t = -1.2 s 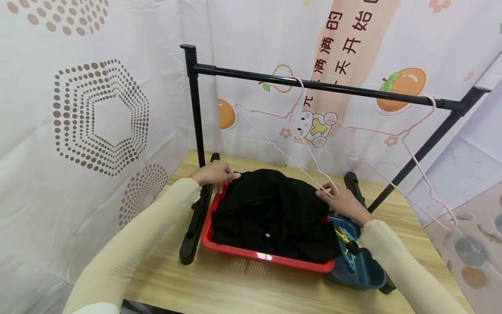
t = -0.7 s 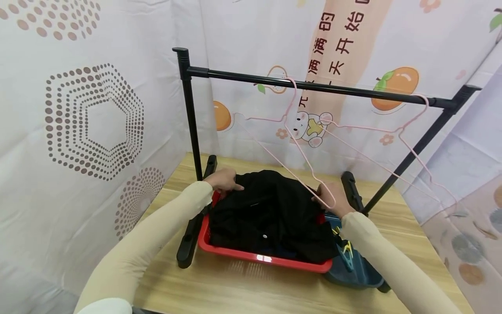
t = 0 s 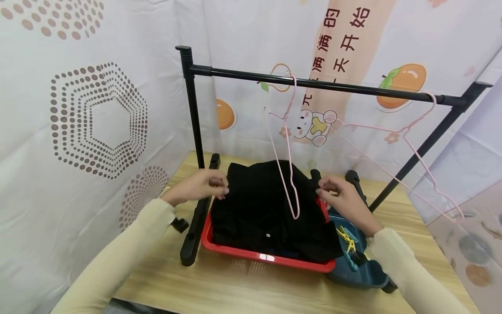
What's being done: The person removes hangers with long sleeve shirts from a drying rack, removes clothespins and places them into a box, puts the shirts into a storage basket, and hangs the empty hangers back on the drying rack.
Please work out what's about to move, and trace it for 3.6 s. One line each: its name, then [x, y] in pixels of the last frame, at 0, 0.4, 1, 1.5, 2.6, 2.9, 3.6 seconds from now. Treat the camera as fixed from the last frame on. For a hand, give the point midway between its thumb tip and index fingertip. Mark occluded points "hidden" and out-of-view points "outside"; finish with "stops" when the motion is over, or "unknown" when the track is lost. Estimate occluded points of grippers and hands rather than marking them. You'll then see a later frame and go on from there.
black long sleeve shirt: [271, 212] [268, 222] [269, 221] [270, 223] [271, 221] [276, 223] hidden
left hand: [225, 194] [212, 231] [218, 239] [232, 219] [225, 241] [226, 240] unknown
right hand: [317, 192] [323, 251] [305, 256] [315, 258] [304, 256] [325, 232] unknown

